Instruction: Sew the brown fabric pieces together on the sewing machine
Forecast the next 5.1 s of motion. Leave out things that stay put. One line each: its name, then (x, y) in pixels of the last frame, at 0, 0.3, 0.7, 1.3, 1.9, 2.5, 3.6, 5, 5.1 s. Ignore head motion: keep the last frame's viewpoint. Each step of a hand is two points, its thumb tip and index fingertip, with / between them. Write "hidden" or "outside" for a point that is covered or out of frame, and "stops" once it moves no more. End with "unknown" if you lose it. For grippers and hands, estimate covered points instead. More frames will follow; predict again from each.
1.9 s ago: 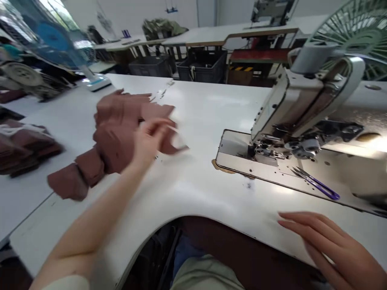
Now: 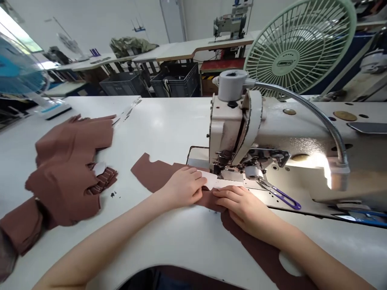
long brown fabric panel: (209, 200) (208, 198) (202, 185) (199, 169) (198, 160) (198, 157) (196, 153) (189, 135) (188, 135)
small brown fabric piece with white backing: (207, 179) (203, 176) (191, 161) (210, 184) (213, 177) (215, 175) stops
left hand: (199, 186)/(200, 187) (199, 184)/(203, 186) (188, 167)/(192, 169) (204, 188)/(211, 189) (209, 181)/(215, 183) (213, 178)/(215, 180) (210, 176)/(212, 181) (211, 173)/(211, 180) (209, 172)/(209, 180)
right hand: (233, 204)/(212, 203) (229, 206)/(212, 202) (221, 209)/(211, 196) (217, 200)/(213, 197) (222, 194)/(214, 186) (225, 192)/(216, 185) (220, 194)/(213, 182) (197, 210)/(198, 188) (196, 206)/(198, 185)

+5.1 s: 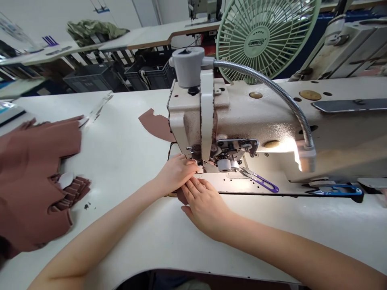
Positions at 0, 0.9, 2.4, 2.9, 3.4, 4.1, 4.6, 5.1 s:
long brown fabric panel: (163, 131) (181, 134) hidden hidden hidden hidden hidden hidden
small brown fabric piece with white backing: (198, 169) (190, 149) hidden hidden hidden hidden hidden hidden
long brown fabric panel: hidden hidden hidden (0, 222) (77, 229) (156, 188) (181, 183) (181, 176)
small brown fabric piece with white backing: hidden hidden hidden hidden hidden outside outside (184, 180)
left hand: (191, 168)/(191, 176) (192, 168)/(195, 169) outside/(192, 268) (48, 231)/(51, 228) outside/(141, 259) outside outside (176, 195)/(181, 178)
right hand: (179, 206)/(181, 183) (183, 192)/(181, 177) unknown

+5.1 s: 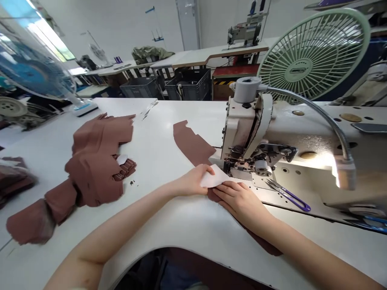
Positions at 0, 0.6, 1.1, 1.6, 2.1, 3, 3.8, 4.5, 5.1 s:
long brown fabric panel: (210, 173) (211, 163) (210, 161) (210, 157) (211, 155) (209, 152) (210, 200) (199, 127) (208, 132)
small brown fabric piece with white backing: (214, 176) (217, 175) (220, 178) (223, 173) (225, 172) (226, 172) (227, 171) (227, 172) (224, 169)
left hand: (206, 188)/(211, 174) (214, 179)/(218, 181) (218, 181)/(222, 183) (219, 177)/(224, 178) (221, 173)/(226, 175) (220, 172)/(223, 175) (220, 174)/(220, 181) (220, 172)/(222, 178) (218, 172)/(225, 172)
right hand: (219, 197)/(211, 189) (228, 194)/(218, 187) (228, 193)/(219, 191) (233, 187)/(225, 182) (234, 187)/(224, 182) (235, 190)/(224, 180) (222, 196)/(213, 189) (202, 206)/(206, 185) (202, 194)/(208, 178)

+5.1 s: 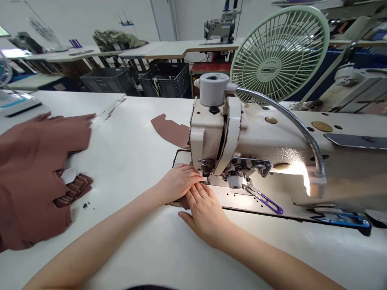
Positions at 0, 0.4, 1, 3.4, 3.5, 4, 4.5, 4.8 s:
long brown fabric panel: (183, 137) (190, 141) (190, 141) hidden hidden hidden hidden hidden
small brown fabric piece with white backing: (201, 177) (195, 158) (194, 155) hidden hidden hidden hidden hidden
long brown fabric panel: hidden hidden hidden (46, 197) (89, 227) (157, 198) (171, 195) (180, 194)
small brown fabric piece with white backing: hidden hidden hidden hidden hidden outside outside (150, 192)
left hand: (195, 181)/(203, 180) (196, 179)/(200, 179) (195, 180)/(201, 178) (100, 239)/(109, 229) outside/(141, 277) outside outside (138, 212)/(148, 185)

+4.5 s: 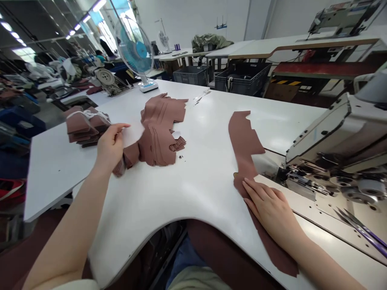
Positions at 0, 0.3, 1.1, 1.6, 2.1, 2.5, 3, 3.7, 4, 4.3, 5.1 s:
long brown fabric panel: (248, 173) (254, 177) (267, 163) (267, 161) (265, 158) (267, 156) (266, 153) (264, 150) (266, 151) (269, 196) (256, 191)
small brown fabric piece with white backing: (131, 134) (240, 161) (270, 177) (273, 180) (276, 178) (278, 179) (278, 178) (279, 177) (284, 176) stops
left hand: (125, 132)/(130, 128) (230, 170)/(237, 155) (263, 180)/(271, 184) (262, 181)/(276, 186) (267, 179)/(275, 183) (270, 179)/(279, 182) (270, 178)/(277, 182) (269, 175)/(270, 182) (276, 175)/(273, 183) (276, 173)/(271, 180) (277, 174)/(270, 180)
right hand: (248, 195)/(241, 181) (256, 199)/(248, 184) (288, 202)/(272, 192) (288, 201)/(272, 192) (292, 197)/(278, 188) (294, 199)/(278, 189) (293, 201)/(275, 188) (287, 203)/(274, 188) (270, 194)/(269, 189) (279, 194)/(265, 188) (251, 196)/(255, 180)

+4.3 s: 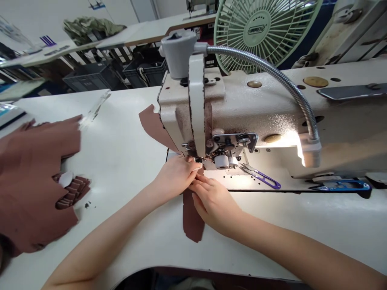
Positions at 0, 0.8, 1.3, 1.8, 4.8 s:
long brown fabric panel: (190, 197) (182, 198) (163, 127) (177, 128) hidden
small brown fabric piece with white backing: (198, 165) (198, 166) (198, 166) (185, 142) hidden
left hand: (191, 168)/(189, 178) (192, 169)/(191, 177) (188, 167)/(188, 176) (190, 164)/(193, 168) (37, 188)/(54, 184)
right hand: (195, 192)/(186, 190) (178, 207)/(180, 184) (171, 209)/(177, 184) (174, 199)/(178, 180) unknown

